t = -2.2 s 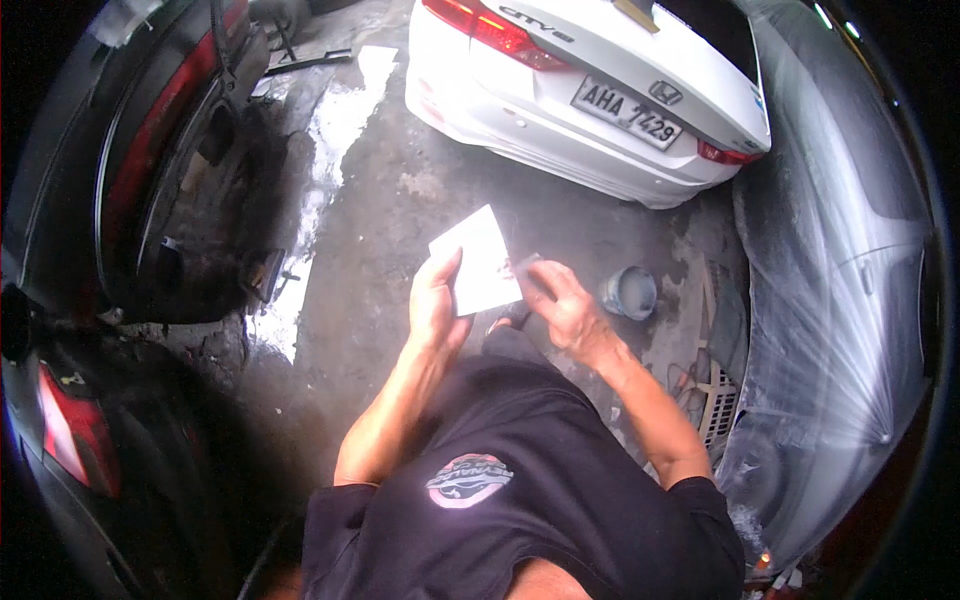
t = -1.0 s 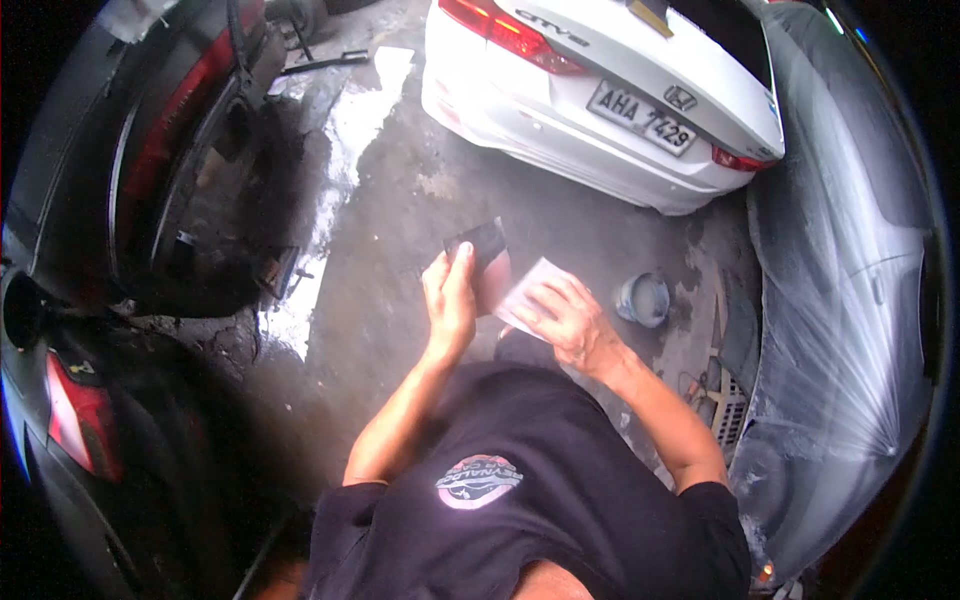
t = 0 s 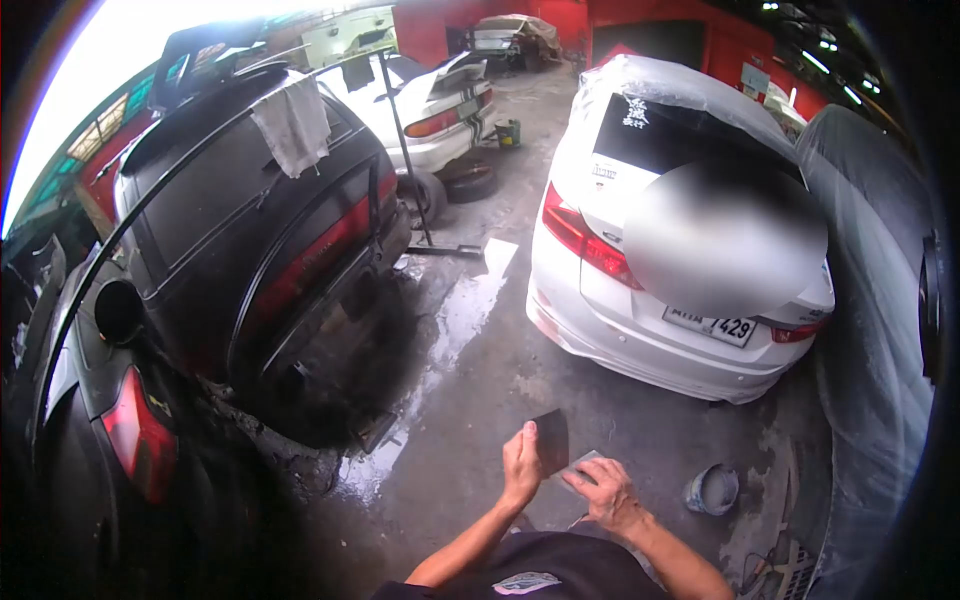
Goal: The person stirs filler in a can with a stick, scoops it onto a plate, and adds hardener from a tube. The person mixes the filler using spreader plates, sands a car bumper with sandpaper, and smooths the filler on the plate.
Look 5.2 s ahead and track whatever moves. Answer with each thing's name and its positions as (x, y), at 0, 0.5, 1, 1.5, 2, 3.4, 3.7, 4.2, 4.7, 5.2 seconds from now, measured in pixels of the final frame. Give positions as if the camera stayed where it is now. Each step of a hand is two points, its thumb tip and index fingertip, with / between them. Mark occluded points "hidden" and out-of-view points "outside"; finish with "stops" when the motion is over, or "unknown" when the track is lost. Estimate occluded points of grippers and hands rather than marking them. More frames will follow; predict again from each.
metal spreader plate: (546, 444) (545, 445) (540, 432) (542, 437) (566, 457) (556, 433) (568, 458) (552, 443) (555, 451) (544, 434)
metal spreader plate: (585, 474) (579, 448) (563, 453) (571, 459) (592, 457) (610, 472) (600, 471) (582, 473) (589, 461) (568, 464)
left hand: (527, 417)/(537, 439) (534, 429)/(542, 426) (521, 412)/(535, 427) (530, 424)/(540, 424) (546, 433)/(558, 452) (533, 418)/(546, 423) (558, 441)/(564, 438) (531, 421)/(539, 444) (544, 433)/(552, 430) (524, 416)/(531, 438)
right hand: (581, 489)/(571, 470) (590, 471)/(570, 449) (565, 470)/(550, 455) (586, 479)/(562, 460) (601, 476)/(585, 453) (614, 493)/(604, 475) (605, 490)/(596, 467) (584, 488)/(572, 471) (601, 484)/(586, 458) (574, 479)/(559, 460)

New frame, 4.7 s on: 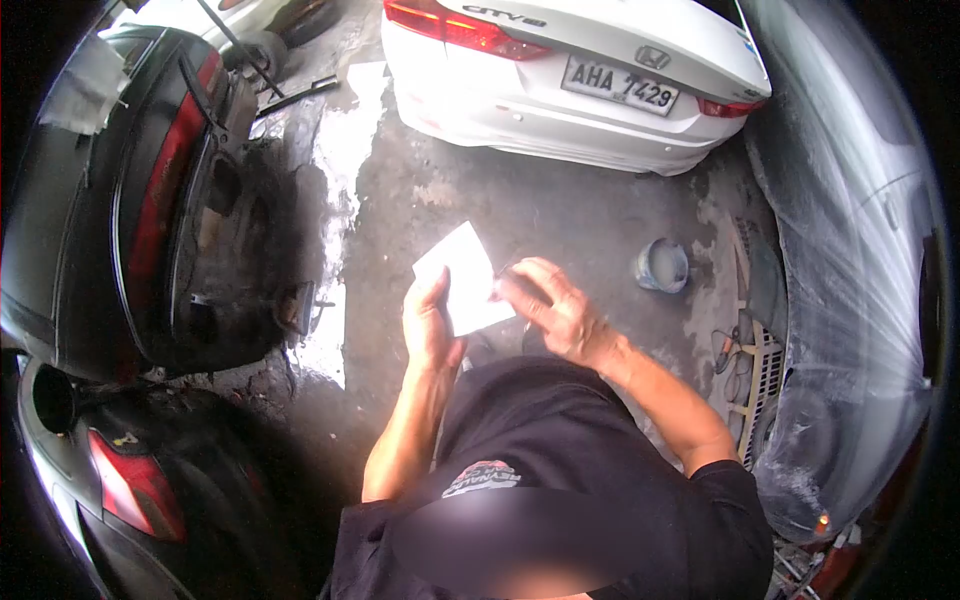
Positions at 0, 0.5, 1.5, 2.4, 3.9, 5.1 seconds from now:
metal spreader plate: (462, 280) (437, 264) (394, 263) (404, 147) (361, 93) (420, 113)
metal spreader plate: (511, 285) (484, 296) (440, 287) (436, 130) (425, 73) (458, 85)
left hand: (439, 262)/(448, 253) (400, 251)/(422, 276) (356, 256)/(383, 277) (372, 140)/(397, 160) (334, 90)/(352, 98) (399, 103)/(410, 104)
right hand: (538, 310)/(504, 285) (500, 314)/(469, 294) (456, 307)/(424, 292) (456, 147)/(431, 134) (453, 92)/(422, 75) (480, 107)/(451, 80)

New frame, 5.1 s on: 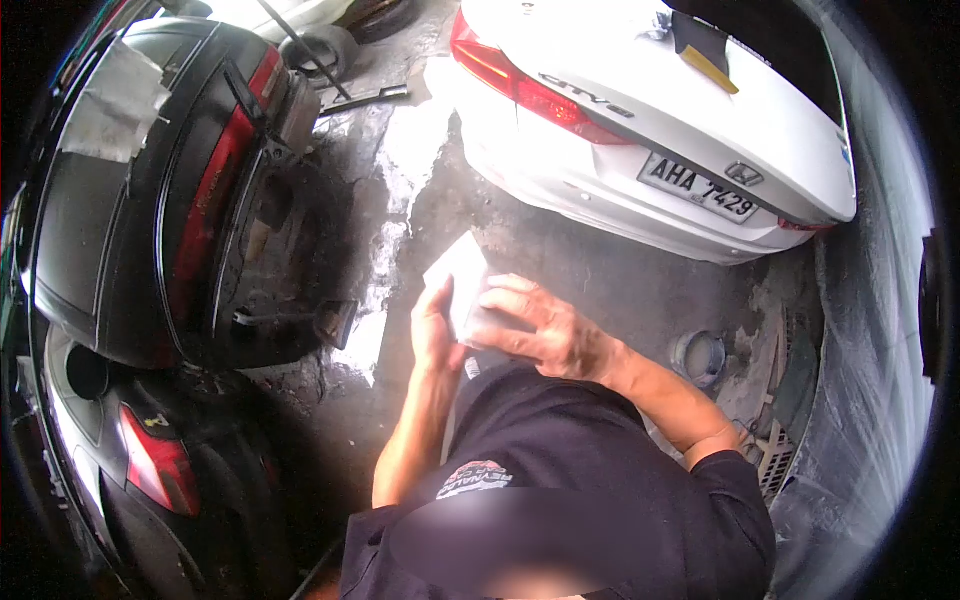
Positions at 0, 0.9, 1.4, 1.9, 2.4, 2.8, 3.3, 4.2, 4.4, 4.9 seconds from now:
metal spreader plate: (458, 280) (419, 279) (430, 296) (423, 293) (452, 294) (459, 274) (463, 266) (415, 270) (451, 282) (442, 293)
metal spreader plate: (492, 310) (495, 299) (510, 284) (500, 315) (514, 295) (504, 302) (512, 308) (494, 288) (479, 311) (477, 303)
left hand: (435, 268)/(449, 261) (391, 270)/(413, 278) (401, 285)/(422, 283) (369, 287)/(397, 278) (420, 283)/(433, 271) (424, 263)/(454, 272) (433, 253)/(450, 252) (373, 264)/(397, 269) (423, 271)/(437, 262) (414, 281)/(442, 301)
right hand: (514, 334)/(481, 316) (522, 326)/(493, 311) (542, 299)/(504, 281) (516, 328)/(486, 312) (535, 314)/(500, 296) (510, 320)/(482, 307) (539, 336)/(509, 315) (524, 310)/(492, 296) (506, 320)/(468, 314) (495, 313)/(464, 299)

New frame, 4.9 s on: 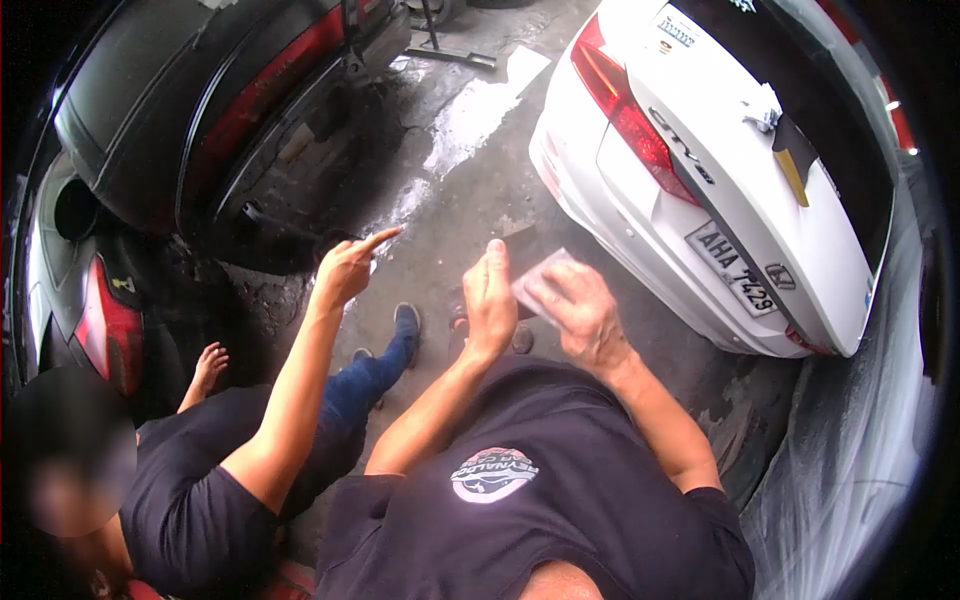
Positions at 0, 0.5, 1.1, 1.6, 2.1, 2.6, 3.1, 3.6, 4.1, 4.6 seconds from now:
metal spreader plate: (514, 262) (531, 264) (523, 255) (530, 265) (507, 227) (495, 167) (467, 117) (469, 104) (521, 113) (484, 107)
metal spreader plate: (547, 286) (568, 299) (558, 290) (570, 295) (540, 255) (515, 170) (489, 100) (538, 97) (565, 103) (555, 127)
left hand: (495, 239)/(508, 270) (513, 243)/(521, 247) (493, 223)/(508, 256) (510, 240)/(522, 239) (475, 204)/(492, 235) (476, 148)/(488, 147) (438, 96)/(460, 118) (438, 91)/(459, 101) (488, 108)/(508, 110) (442, 103)/(471, 106)
right hand: (558, 302)/(538, 277) (589, 322)/(567, 298) (567, 310)/(549, 284) (579, 324)/(562, 302) (549, 278)/(529, 251) (535, 192)/(507, 164) (514, 119)/(486, 96) (565, 122)/(536, 98) (592, 117)/(564, 97) (579, 136)/(548, 126)

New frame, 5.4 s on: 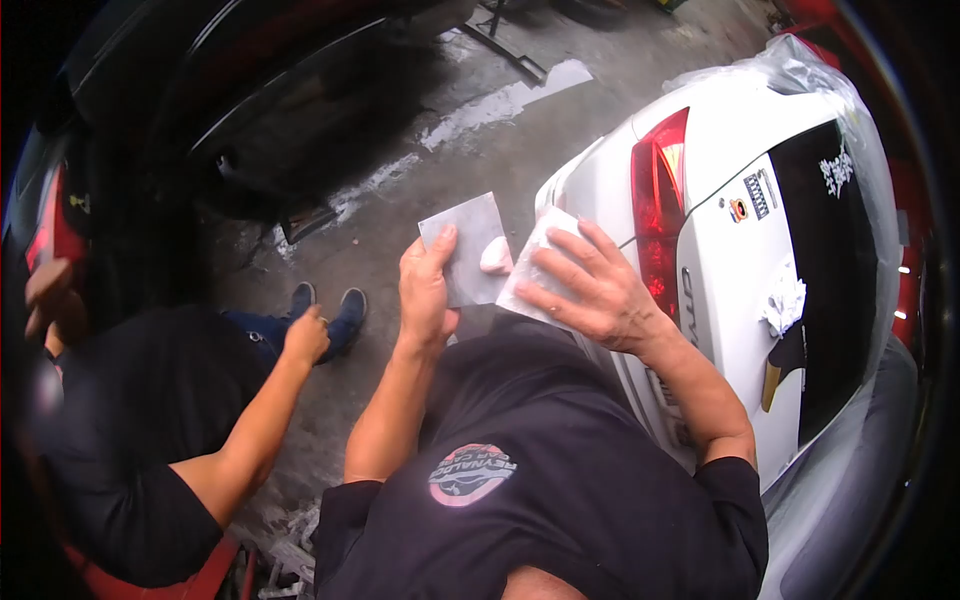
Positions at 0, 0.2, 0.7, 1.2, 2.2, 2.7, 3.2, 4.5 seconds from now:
metal spreader plate: (466, 249) (476, 255) (443, 315) (474, 317) (495, 301) stops
metal spreader plate: (542, 267) (537, 271) (545, 270) (520, 201) (549, 203) stops
left hand: (449, 223)/(469, 219) (462, 229)/(479, 225) (412, 308)/(415, 291) (462, 309)/(470, 305) (486, 294)/(493, 292) stops
right hand: (554, 299)/(529, 279) (548, 300)/(519, 282) (557, 260)/(529, 248) (536, 199)/(515, 197) (556, 207)/(546, 213) stops

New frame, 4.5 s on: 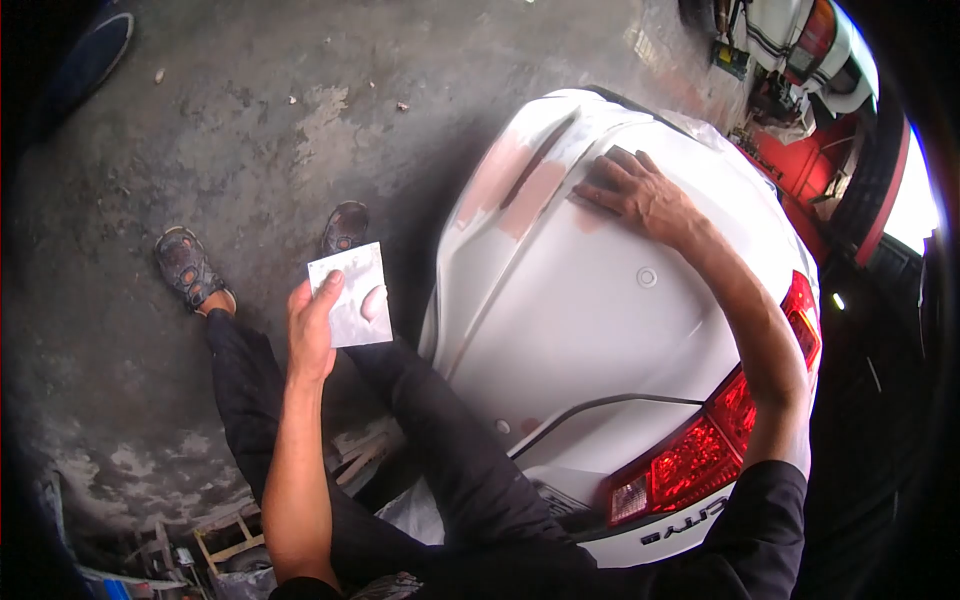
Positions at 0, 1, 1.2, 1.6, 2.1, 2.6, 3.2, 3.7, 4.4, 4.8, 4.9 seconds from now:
metal spreader plate: (607, 180) (602, 185) (602, 184) (599, 188) (617, 195) (618, 177) (616, 175) (656, 182) (663, 188) (464, 298) (428, 301)
left hand: (335, 269)/(349, 262) (339, 271)/(352, 264) (339, 272)/(353, 266) (336, 271)/(350, 265) (340, 268)/(353, 262) (339, 262)/(354, 255) (339, 262)/(353, 257) (344, 261)/(357, 255) (343, 257)/(358, 251) (326, 258)/(343, 243) (324, 262)/(339, 247)
right hand: (611, 202)/(580, 184) (607, 210)/(572, 189) (607, 204)/(570, 190) (612, 203)/(572, 189) (645, 210)/(596, 199) (642, 188)/(602, 172) (631, 186)/(599, 171) (675, 186)/(637, 182) (682, 189)/(647, 184) (498, 318)/(442, 304) (460, 329)/(406, 314)

